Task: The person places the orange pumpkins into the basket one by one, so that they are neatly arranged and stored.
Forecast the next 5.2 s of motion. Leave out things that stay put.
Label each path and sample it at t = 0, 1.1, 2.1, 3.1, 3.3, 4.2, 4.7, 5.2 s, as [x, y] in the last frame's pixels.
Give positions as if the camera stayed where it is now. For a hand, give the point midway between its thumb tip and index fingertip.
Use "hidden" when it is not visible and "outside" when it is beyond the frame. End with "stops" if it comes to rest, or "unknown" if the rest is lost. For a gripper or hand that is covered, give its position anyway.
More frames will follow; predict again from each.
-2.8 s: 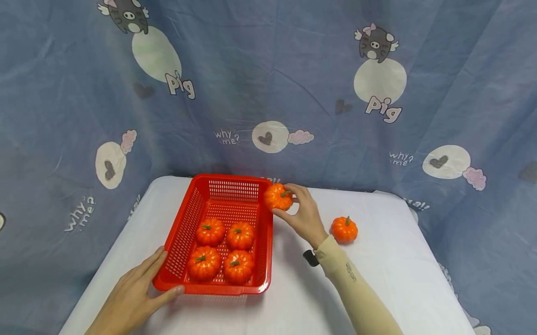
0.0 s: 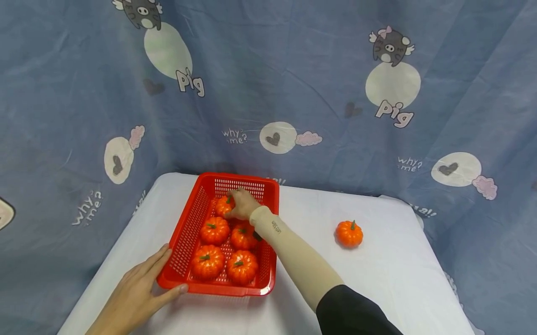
small orange pumpkin: [349, 234] [349, 234] [349, 234] [350, 234] [350, 234] [344, 226] [327, 217] [309, 203]
right hand: [218, 205] [224, 194] [311, 209] [345, 230] [345, 231] [338, 224] [320, 216] [301, 203]

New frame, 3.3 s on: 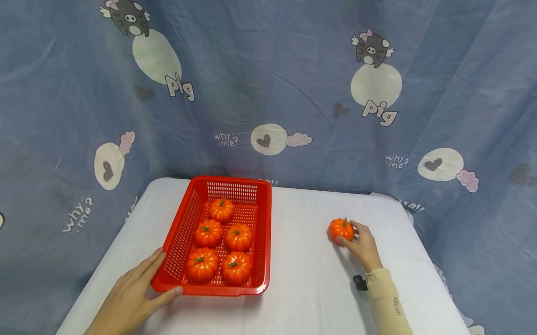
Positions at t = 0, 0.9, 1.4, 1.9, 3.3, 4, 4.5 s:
small orange pumpkin: [341, 231] [335, 223] [318, 215] [300, 202] [244, 205] [238, 210] [237, 211]
right hand: [337, 229] [330, 221] [311, 214] [293, 202] [238, 204] [233, 207] [233, 209]

